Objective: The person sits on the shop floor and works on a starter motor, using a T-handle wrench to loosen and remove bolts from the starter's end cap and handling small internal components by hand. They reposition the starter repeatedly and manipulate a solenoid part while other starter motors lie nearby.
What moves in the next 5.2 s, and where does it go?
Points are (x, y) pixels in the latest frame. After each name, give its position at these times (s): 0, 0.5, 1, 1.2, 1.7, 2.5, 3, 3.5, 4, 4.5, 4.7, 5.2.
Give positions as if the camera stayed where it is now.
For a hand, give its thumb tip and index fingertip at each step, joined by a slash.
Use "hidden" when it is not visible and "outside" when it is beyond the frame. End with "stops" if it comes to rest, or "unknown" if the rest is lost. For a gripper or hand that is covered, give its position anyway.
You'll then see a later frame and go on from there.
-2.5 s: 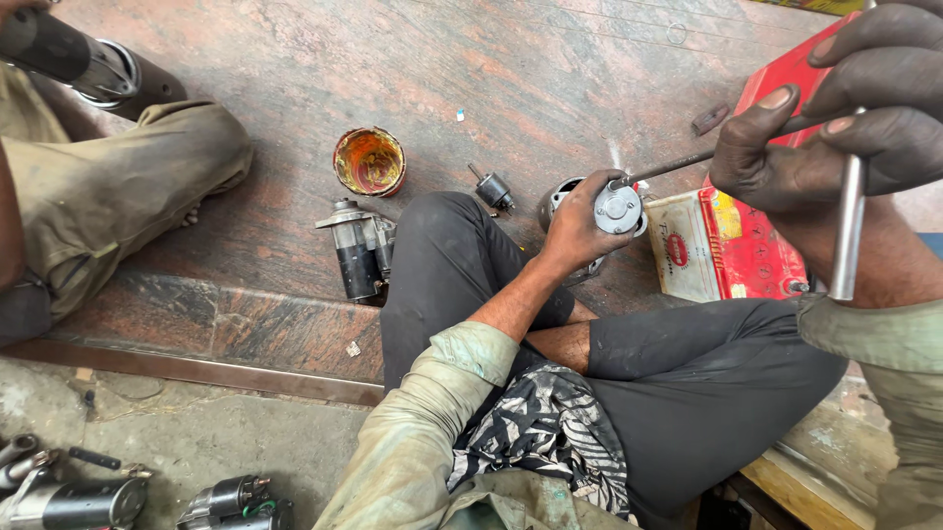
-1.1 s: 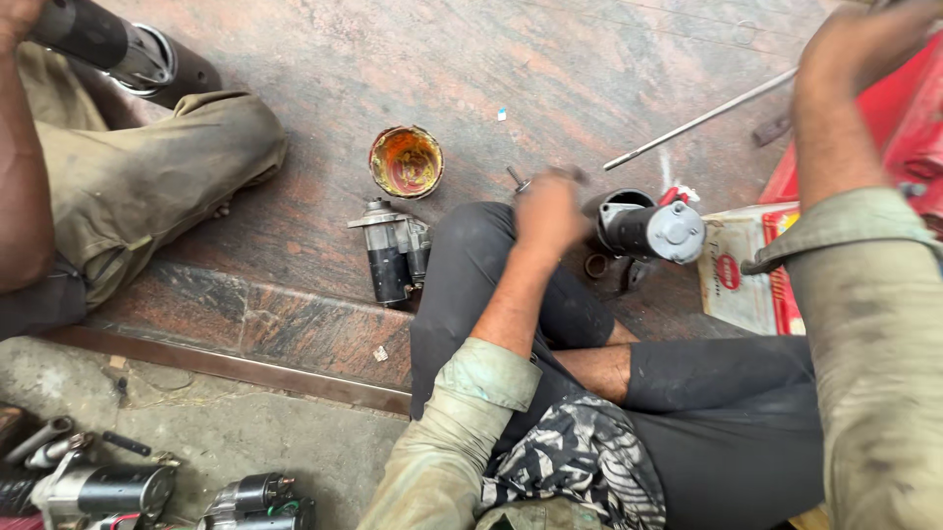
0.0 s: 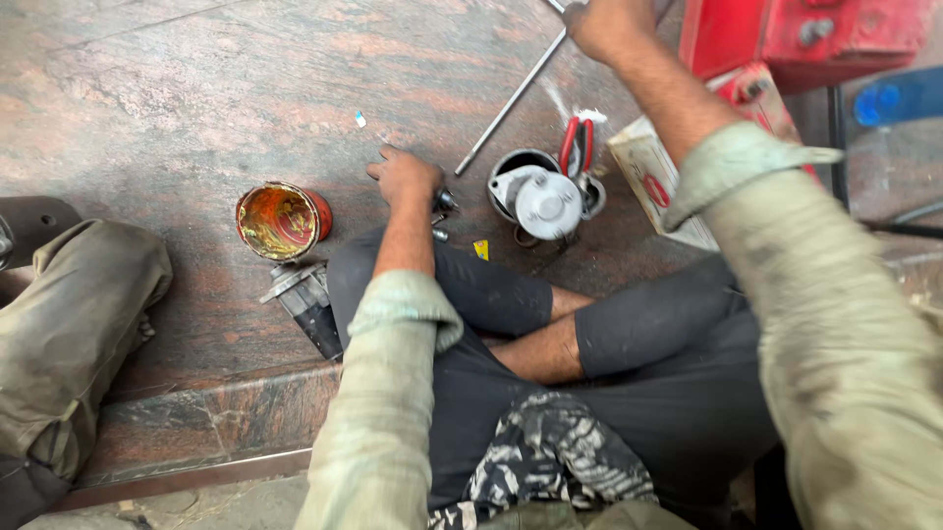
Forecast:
black cylindrical solenoid: (441, 199) (441, 211) (450, 241) (534, 344) (528, 288) (599, 456) outside (555, 411) (561, 351) (569, 303) hidden hidden
small coil spring: hidden (439, 15) (439, 15) (439, 15) hidden hidden hidden (567, 401) (569, 350) hidden hidden hidden
left hand: (431, 170)/(380, 151) (452, 197)/(423, 192) (464, 273)/(454, 238) (518, 307)/(549, 314) (500, 254)/(503, 251) outside/(604, 471) outside (575, 443)/(548, 396) (586, 377)/(562, 317) (578, 340)/(563, 297) (572, 330)/(559, 314) (570, 340)/(560, 312)

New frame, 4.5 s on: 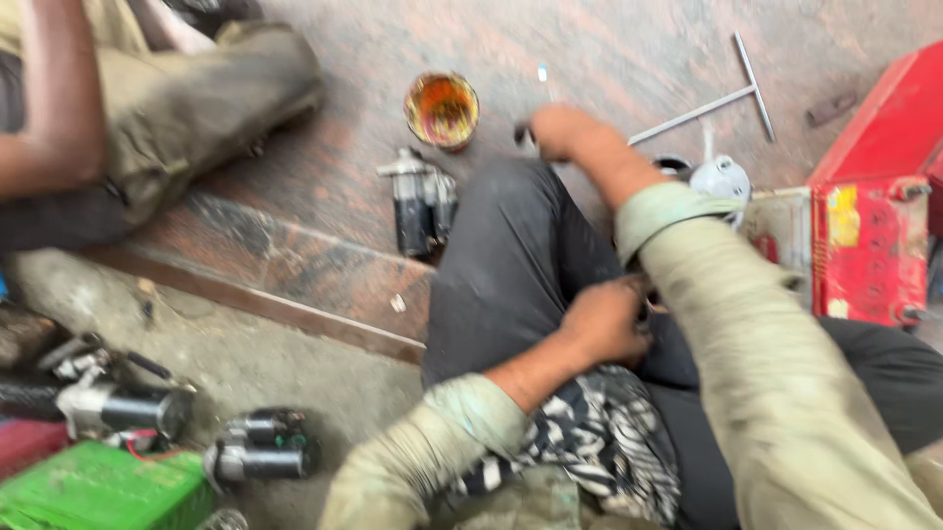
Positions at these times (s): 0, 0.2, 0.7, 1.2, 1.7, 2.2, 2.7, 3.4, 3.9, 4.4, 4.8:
black cylindrical solenoid: (645, 303) hidden hidden hidden (652, 296) (666, 324) (664, 328) (667, 320) (691, 305) (664, 275) (681, 279)
small metal solenoid plunger: hidden hidden hidden hidden (728, 270) (687, 316) (673, 324) hidden hidden hidden hidden
red and white battery: (840, 250) (840, 250) (840, 250) (840, 250) (840, 250) (840, 250) (840, 250) (840, 250) (827, 252) (829, 253) (868, 288)
left hand: (648, 333)/(653, 288) (641, 325)/(630, 308) (635, 333)/(636, 305) (638, 334)/(634, 307) (669, 328)/(669, 265) (679, 353)/(695, 287) (677, 355)/(690, 285) (672, 354)/(690, 278) (710, 332)/(716, 278) (690, 293)/(685, 247) (688, 308)/(693, 250)
right hand: (541, 151)/(513, 140) (510, 162)/(507, 153) (542, 186)/(544, 170) (567, 132)/(561, 145) (766, 273)/(735, 256) (710, 324)/(706, 310) (688, 330)/(685, 316) (660, 327)/(664, 316) (783, 285)/outside (817, 304)/outside (891, 334)/outside

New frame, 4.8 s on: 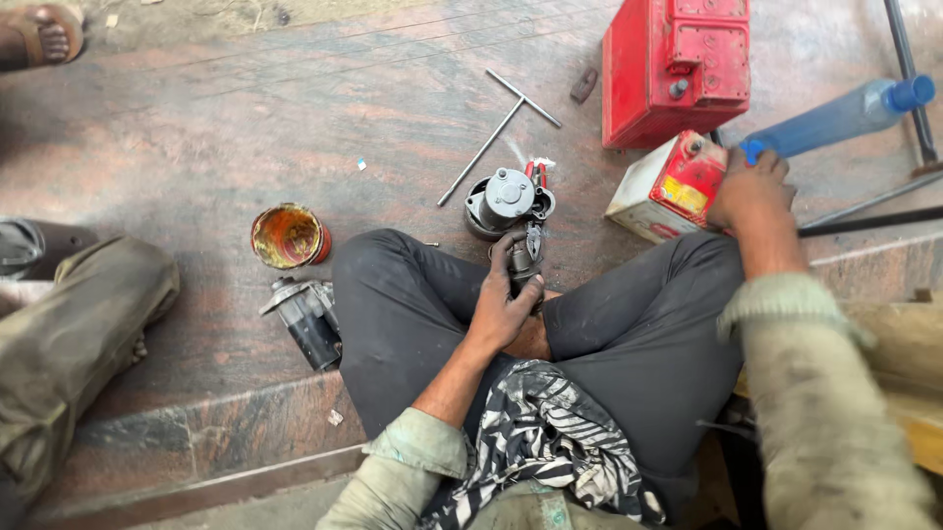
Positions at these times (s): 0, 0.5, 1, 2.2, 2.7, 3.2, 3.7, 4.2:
black cylindrical solenoid: (522, 262) (536, 266) (564, 266) (579, 244) (565, 234) (587, 221) (584, 198) (565, 202)
small metal solenoid plunger: hidden (503, 249) (524, 257) (537, 245) (523, 244) (547, 234) hidden hidden
red and white battery: (672, 191) (707, 194) stops
left hand: (539, 281)/(517, 236) (503, 254)/(499, 230) (521, 255)/(528, 242) (534, 245)/(538, 237) (526, 240)/(528, 231) (538, 239)/(534, 233) (531, 238)/(485, 191) (523, 235)/(487, 192)
right hand: (708, 215)/(738, 146) (524, 299)/(534, 247) (551, 292)/(568, 248) (561, 254)/(573, 243) (548, 257)/(547, 231) (569, 223)/(564, 215) (566, 209)/(570, 193) (547, 226)/(572, 180)

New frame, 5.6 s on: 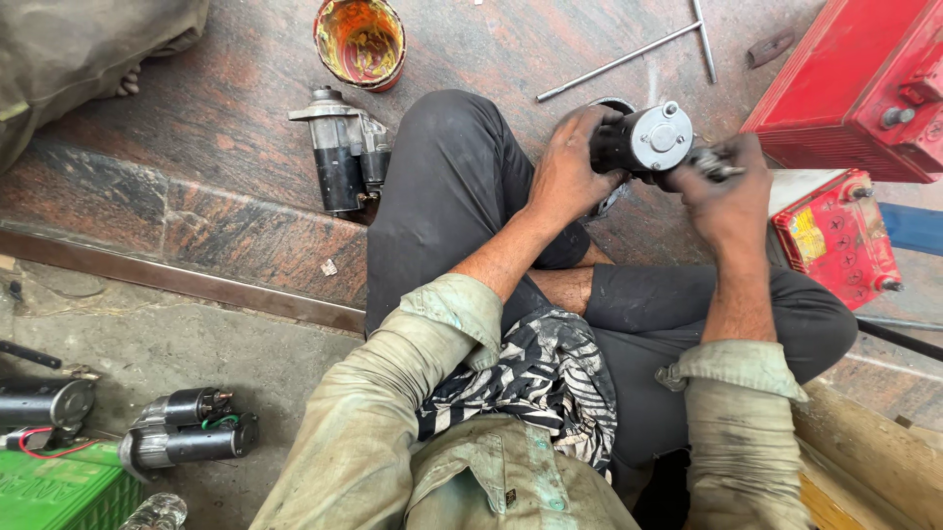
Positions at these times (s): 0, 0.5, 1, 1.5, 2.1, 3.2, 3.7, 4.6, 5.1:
black cylindrical solenoid: (701, 165) (715, 168) (716, 164) (740, 177) (606, 227) (608, 201) (610, 207) (662, 220) (645, 225)
left hand: (625, 176)/(613, 114) (627, 178)/(617, 117) (628, 179)/(617, 119) (626, 178)/(585, 132) (623, 174)/(625, 203) (612, 152)/(609, 165) (617, 163)/(609, 168) (676, 254)/(677, 178) (640, 254)/(653, 179)
right hand: (672, 166)/(709, 156) (692, 167)/(701, 155) (690, 162)/(703, 151) (735, 169)/(736, 155) (677, 205)/(706, 171) (675, 171)/(686, 164) (665, 178)/(687, 158) (677, 255)/(682, 204) (680, 178)/(696, 159)

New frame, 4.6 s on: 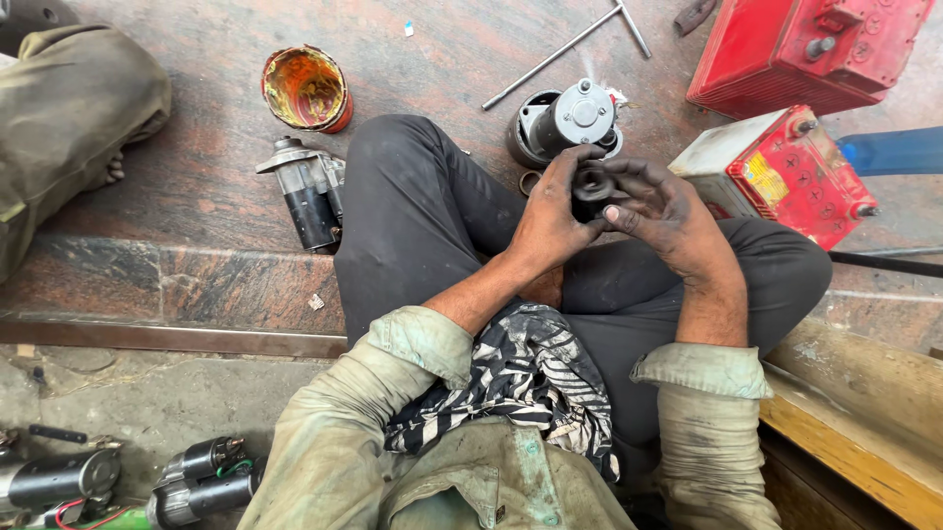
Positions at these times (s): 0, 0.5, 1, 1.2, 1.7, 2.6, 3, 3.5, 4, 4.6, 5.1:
black cylindrical solenoid: (592, 188) (588, 199) (585, 195) (584, 193) (584, 194) (638, 183) (634, 198) (623, 199) (652, 176) (654, 133) (642, 132)
left hand: (616, 219)/(595, 146) (591, 228)/(584, 154) (585, 220)/(590, 156) (590, 219)/(590, 158) (598, 228)/(597, 157) (622, 178)/(624, 140) (604, 178)/(623, 181) (608, 170)/(618, 167) (614, 175)/(628, 160) (615, 194)/(590, 138) (615, 201)/(592, 144)
right hand: (612, 218)/(610, 170) (609, 147)/(618, 126) (628, 155)/(635, 144) (614, 198)/(619, 178) (605, 212)/(605, 177) (624, 212)/(655, 172) (608, 216)/(660, 178) (592, 227)/(626, 162) (649, 200)/(653, 156) (673, 142)/(659, 126) (653, 149)/(638, 120)

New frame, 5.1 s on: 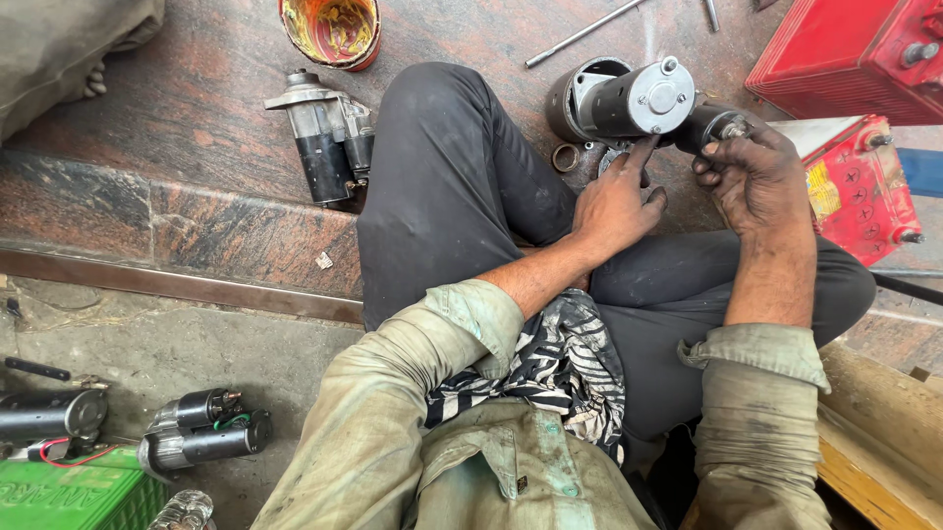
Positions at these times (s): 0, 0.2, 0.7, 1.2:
left hand: (663, 197)/(650, 131) (662, 195)/(650, 132) (659, 203)/(650, 134) (653, 196)/(641, 160)
right hand: (721, 150)/(709, 114) (708, 153)/(703, 110) (702, 143)/(703, 110) (687, 144)/(695, 103)

